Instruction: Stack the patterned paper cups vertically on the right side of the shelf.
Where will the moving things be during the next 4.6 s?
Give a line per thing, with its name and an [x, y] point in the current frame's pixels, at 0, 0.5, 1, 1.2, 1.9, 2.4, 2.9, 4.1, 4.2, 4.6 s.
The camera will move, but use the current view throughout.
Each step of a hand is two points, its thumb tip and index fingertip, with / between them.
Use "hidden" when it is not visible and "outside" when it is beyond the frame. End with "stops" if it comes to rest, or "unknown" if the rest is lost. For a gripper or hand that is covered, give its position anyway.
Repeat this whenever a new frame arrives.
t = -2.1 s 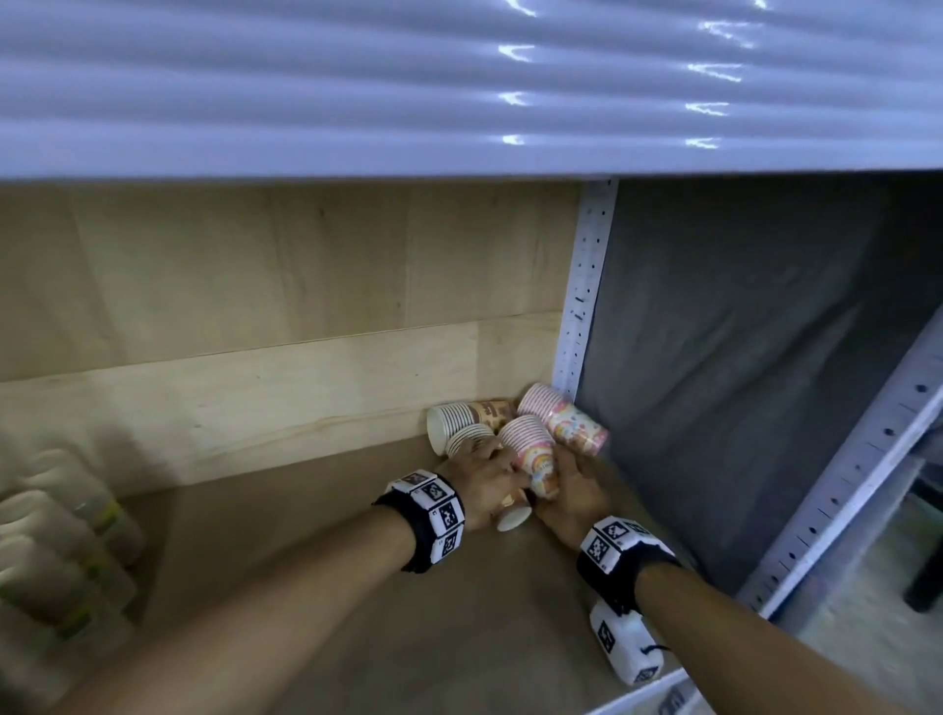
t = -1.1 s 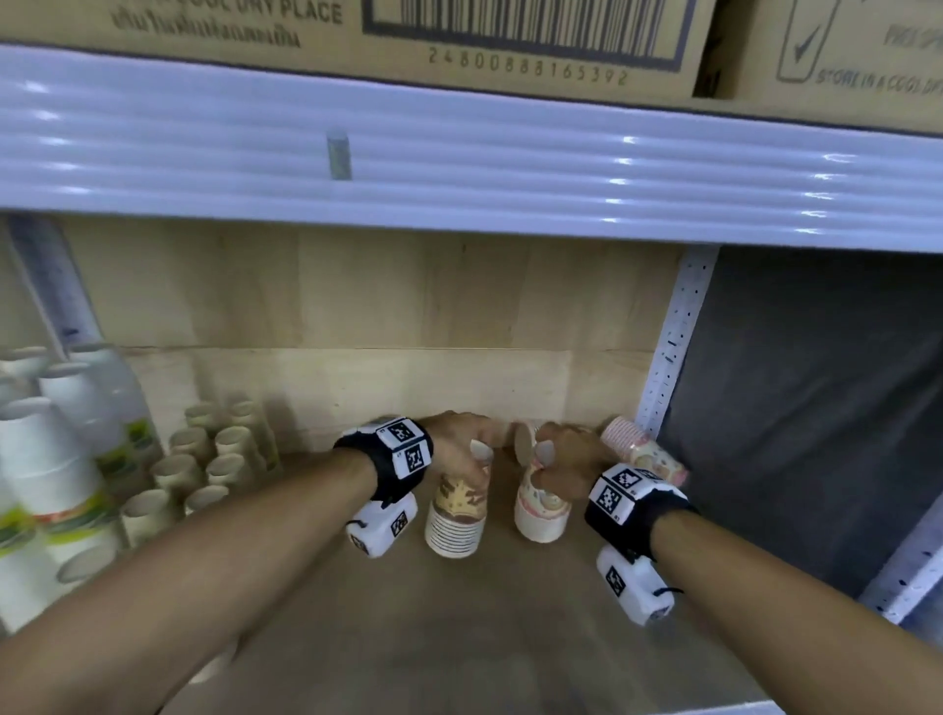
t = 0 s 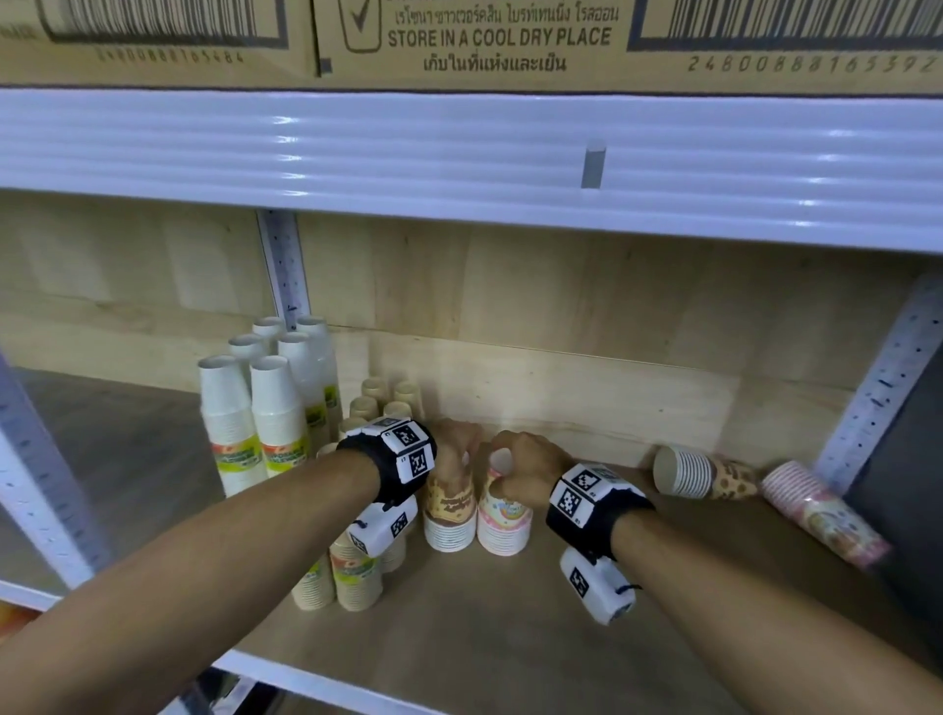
brown patterned cup stack: [449, 507] [498, 473] stops
pink patterned cup stack: [504, 507] [506, 457] stops
brown patterned cup stack: [704, 475] [704, 475] [704, 475] [704, 475] [739, 472] [729, 483] [715, 457] [677, 511] stops
pink patterned cup stack: [824, 513] [824, 513] [824, 513] [806, 480] [817, 490] [805, 491] [800, 490] [759, 537] stops
left hand: [462, 484]/[480, 451] [476, 455]/[486, 429] [622, 427]/[624, 406] [683, 446]/[692, 412] [724, 489]/[727, 449] [715, 501]/[719, 458] [717, 493]/[712, 425] [701, 490]/[674, 444] [706, 477]/[682, 436] [698, 479]/[678, 470]
right hand: [500, 486]/[493, 454] [514, 487]/[518, 427] [701, 468]/[717, 427] [772, 496]/[798, 471] [816, 530]/[847, 486] [792, 531]/[830, 494] [798, 497]/[822, 470] [711, 480]/[743, 484] [712, 476]/[752, 486] [716, 487]/[741, 484]

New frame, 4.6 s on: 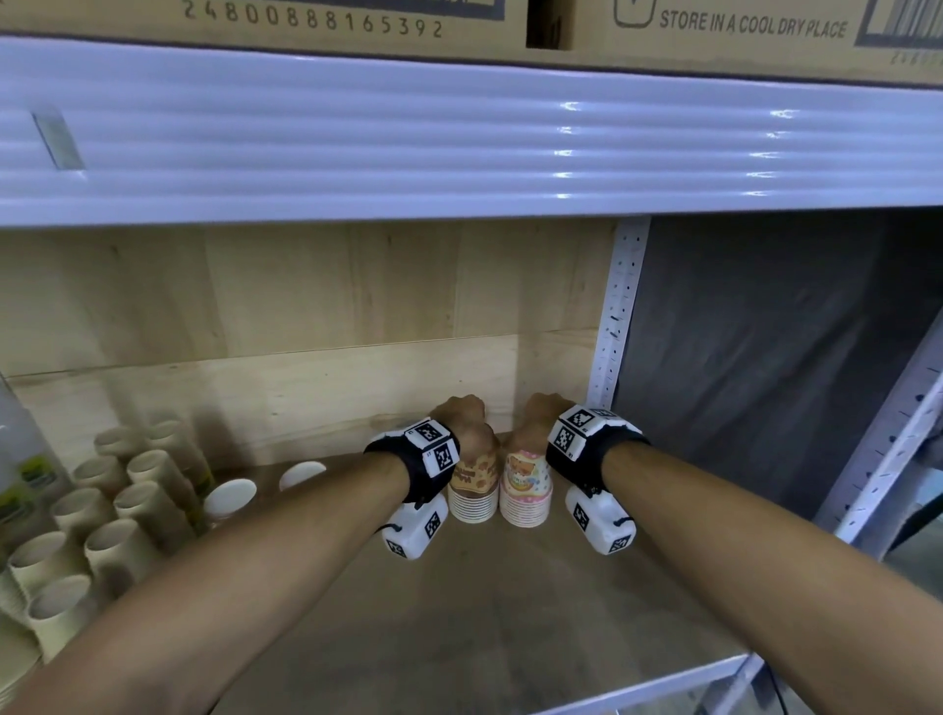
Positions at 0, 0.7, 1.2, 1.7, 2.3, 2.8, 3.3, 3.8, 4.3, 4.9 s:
brown patterned cup stack: [230, 503] [230, 503] [230, 503] [230, 503] [230, 503] [230, 503] [239, 556] [241, 555] [345, 503] [478, 453]
pink patterned cup stack: [302, 476] [302, 476] [302, 476] [302, 476] [302, 476] [302, 476] [312, 530] [313, 532] [412, 489] [536, 450]
brown patterned cup stack: [474, 481] [462, 445] [466, 423] [468, 416] [458, 416] stops
pink patterned cup stack: [526, 482] [521, 450] [513, 417] [512, 413] [509, 405] stops
left hand: [490, 439]/[476, 435] [474, 415]/[473, 400] [475, 401]/[471, 399] [476, 401]/[475, 397] [423, 382]/[424, 358] [284, 435]/[287, 407] [254, 509]/[260, 479] [258, 512]/[268, 480] [356, 457]/[364, 427] [484, 428]/[490, 408]
right hand: [507, 441]/[526, 432] [507, 427]/[522, 411] [509, 399]/[506, 393] [506, 394]/[504, 388] [478, 373]/[482, 352] [334, 426]/[337, 401] [295, 510]/[277, 472] [298, 512]/[287, 474] [401, 460]/[392, 426] [523, 431]/[516, 412]

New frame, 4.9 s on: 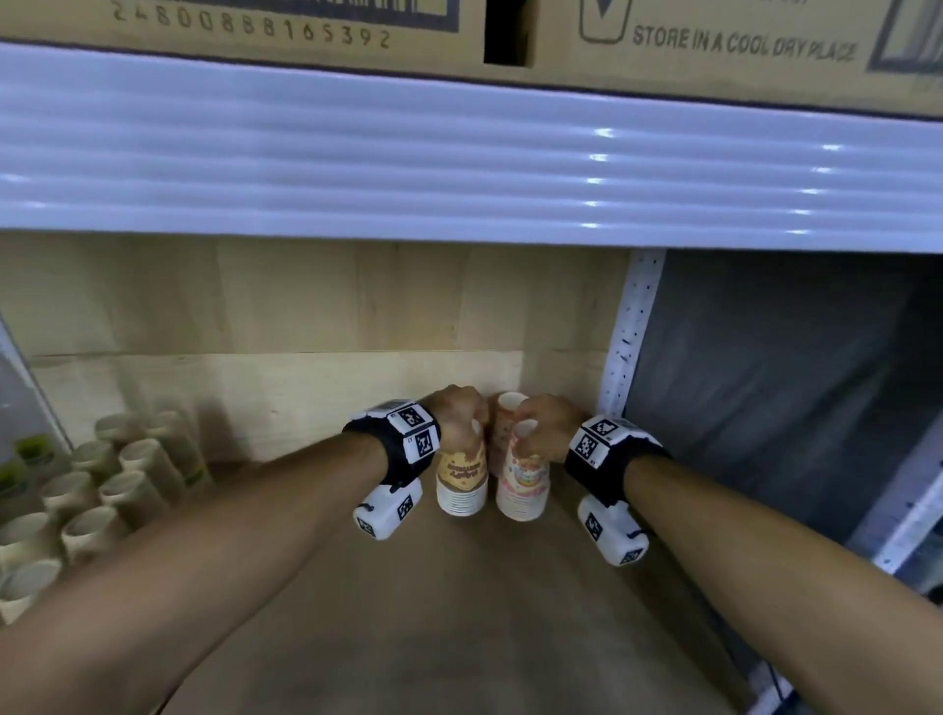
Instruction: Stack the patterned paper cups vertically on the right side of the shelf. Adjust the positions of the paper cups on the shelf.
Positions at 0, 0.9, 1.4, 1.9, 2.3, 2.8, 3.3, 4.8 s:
brown patterned cup stack: [463, 472] [467, 478] [424, 483] stops
tan paper cup stack: outside outside outside outside outside outside outside [295, 436]
tan paper cup stack: [36, 695] [36, 695] [36, 695] [36, 695] [4, 693] [5, 696] [52, 710] [319, 432]
left hand: [475, 446]/[485, 425] [481, 454]/[497, 429] [385, 403]/[389, 369] [17, 498]/[43, 473] outside outside [33, 606]/[39, 589] [307, 398]/[307, 388]
right hand: [515, 452]/[511, 431] [510, 447]/[508, 427] [398, 411]/[405, 379] [73, 521]/[80, 496] outside outside/[0, 599] [74, 599]/[90, 575] [336, 395]/[336, 390]

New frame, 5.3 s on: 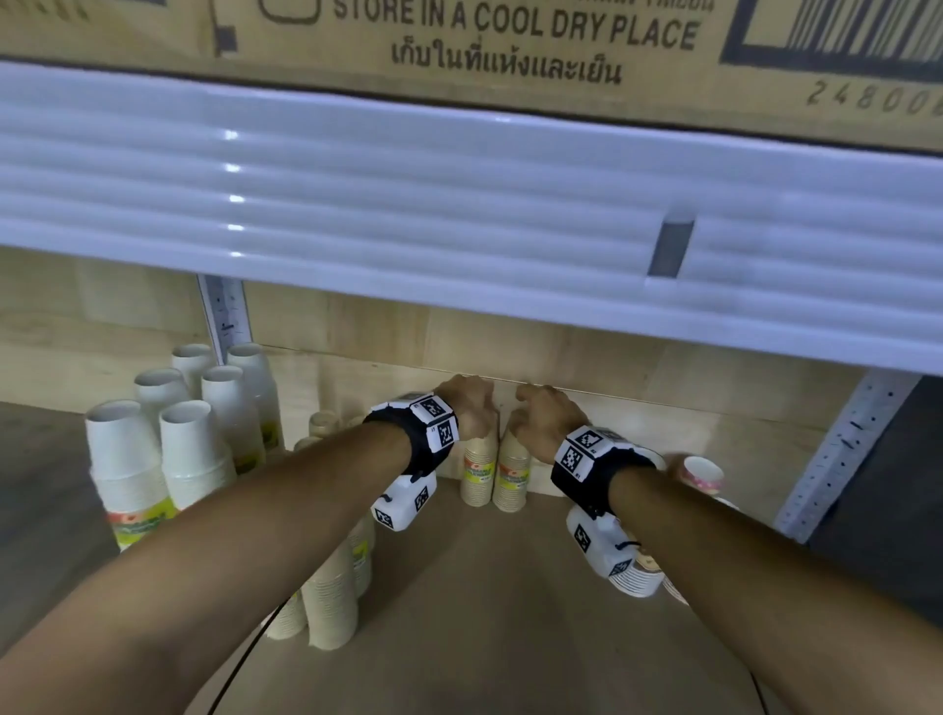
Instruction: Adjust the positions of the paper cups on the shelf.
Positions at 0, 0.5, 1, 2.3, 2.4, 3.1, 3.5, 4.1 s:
tan paper cup stack: [284, 612] [284, 612] [284, 612] [297, 639] [325, 626] [468, 505] [479, 487] [479, 486]
tan paper cup stack: [330, 594] [330, 594] [330, 594] [348, 668] [379, 655] [559, 530] [557, 488] [554, 476]
left hand: [491, 419]/[485, 411] [394, 424]/[391, 406] [282, 494]/[293, 480] [328, 537]/[335, 519] [356, 532]/[358, 515] [476, 454]/[481, 438] [487, 447]/[488, 437] [494, 443]/[496, 430]
right hand: [517, 417]/[516, 403] [425, 425]/[430, 412] [312, 509]/[321, 492] [356, 543]/[361, 523] [385, 530]/[394, 513] [551, 465]/[556, 456] [560, 452]/[552, 442] [544, 437]/[563, 429]

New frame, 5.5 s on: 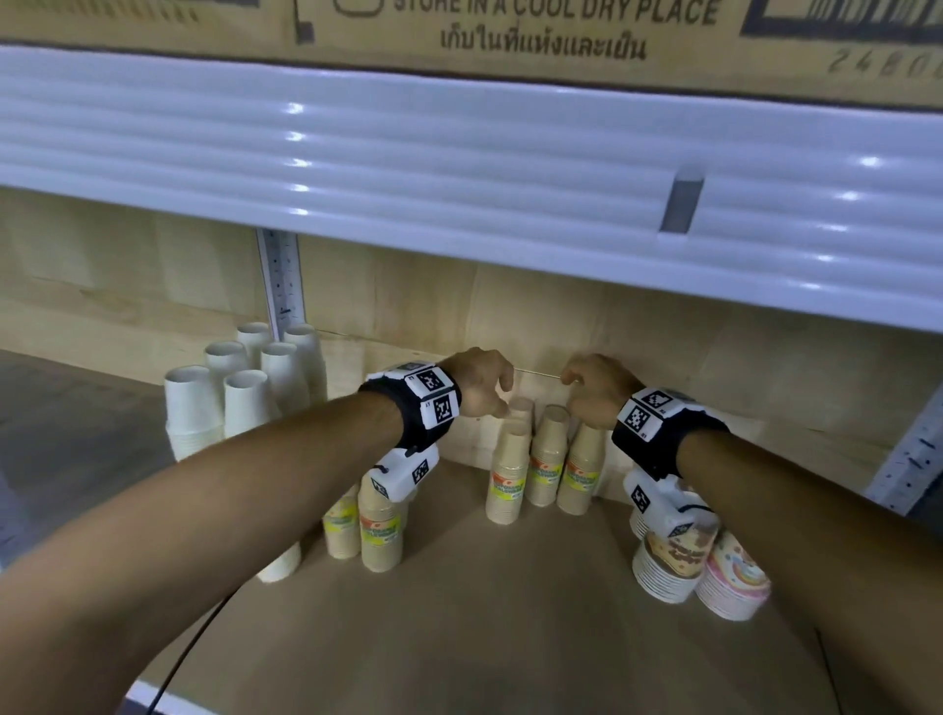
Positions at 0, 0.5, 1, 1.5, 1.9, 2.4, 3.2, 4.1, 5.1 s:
tan paper cup stack: [342, 522] [342, 522] [332, 519] [330, 522] [380, 529] [506, 512] [555, 492] [539, 467] [539, 467]
tan paper cup stack: [382, 525] [382, 525] [367, 531] [362, 538] [419, 550] [564, 540] [598, 501] [564, 513] [564, 513]
tan paper cup stack: hidden hidden hidden hidden hidden hidden [355, 430] [355, 430] [349, 491]
tan paper cup stack: hidden [387, 516] [387, 516] [387, 516] [387, 516] [387, 516] [387, 516] [387, 516] [371, 496]
left hand: [513, 410]/[509, 387] [375, 410]/[382, 397] [363, 461]/[361, 439] [362, 459]/[352, 459] [396, 473]/[406, 458] [514, 457]/[522, 444] [567, 447]/[569, 441] [487, 373]/[481, 354] [365, 416]/[362, 429]
right hand: [573, 406]/[564, 382] [440, 407]/[432, 396] [356, 481]/[369, 464] [366, 488]/[383, 480] [419, 489]/[430, 471] [554, 483]/[563, 471] [583, 460]/[584, 450] [513, 385]/[521, 372] [375, 447]/[380, 443]

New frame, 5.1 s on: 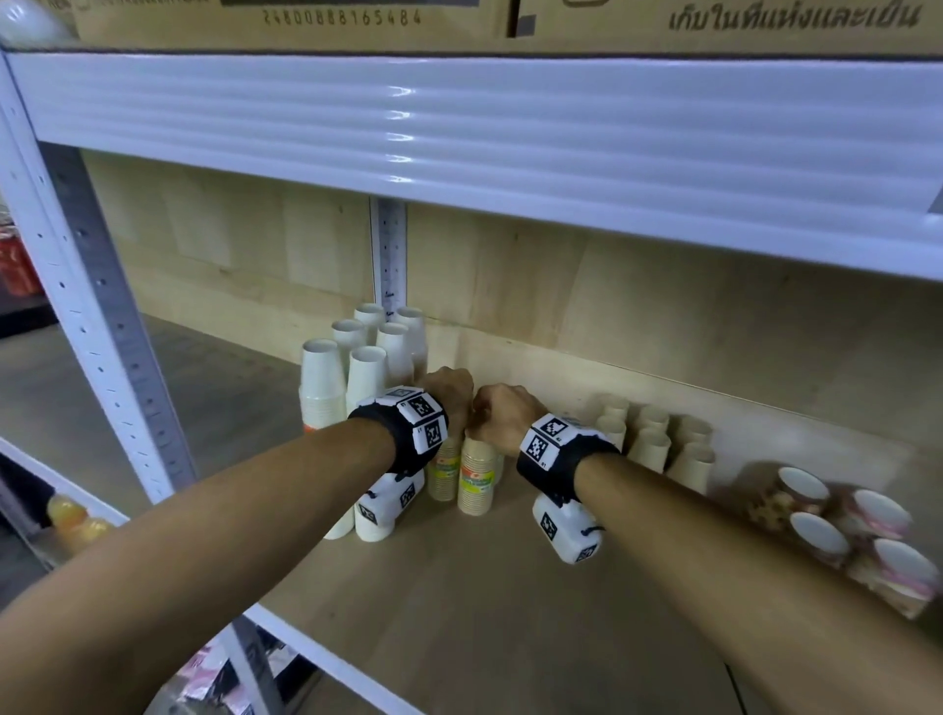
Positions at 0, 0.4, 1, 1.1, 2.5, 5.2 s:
tan paper cup stack: [443, 467] [442, 469] [499, 493] [517, 499] [593, 503] hidden
tan paper cup stack: [476, 473] [477, 478] [539, 526] [561, 535] [645, 528] hidden
tan paper cup stack: [458, 393] [458, 393] [458, 393] [458, 393] [458, 393] [600, 545]
left hand: [460, 399]/[457, 411] [464, 411]/[459, 414] [525, 438]/[519, 421] [541, 441]/[536, 423] [616, 437]/[615, 422] [618, 496]/[630, 481]
right hand: [471, 428]/[476, 425] [471, 434]/[480, 430] [532, 457]/[545, 447] [550, 459]/[566, 446] [628, 440]/[638, 440] [672, 503]/[682, 486]

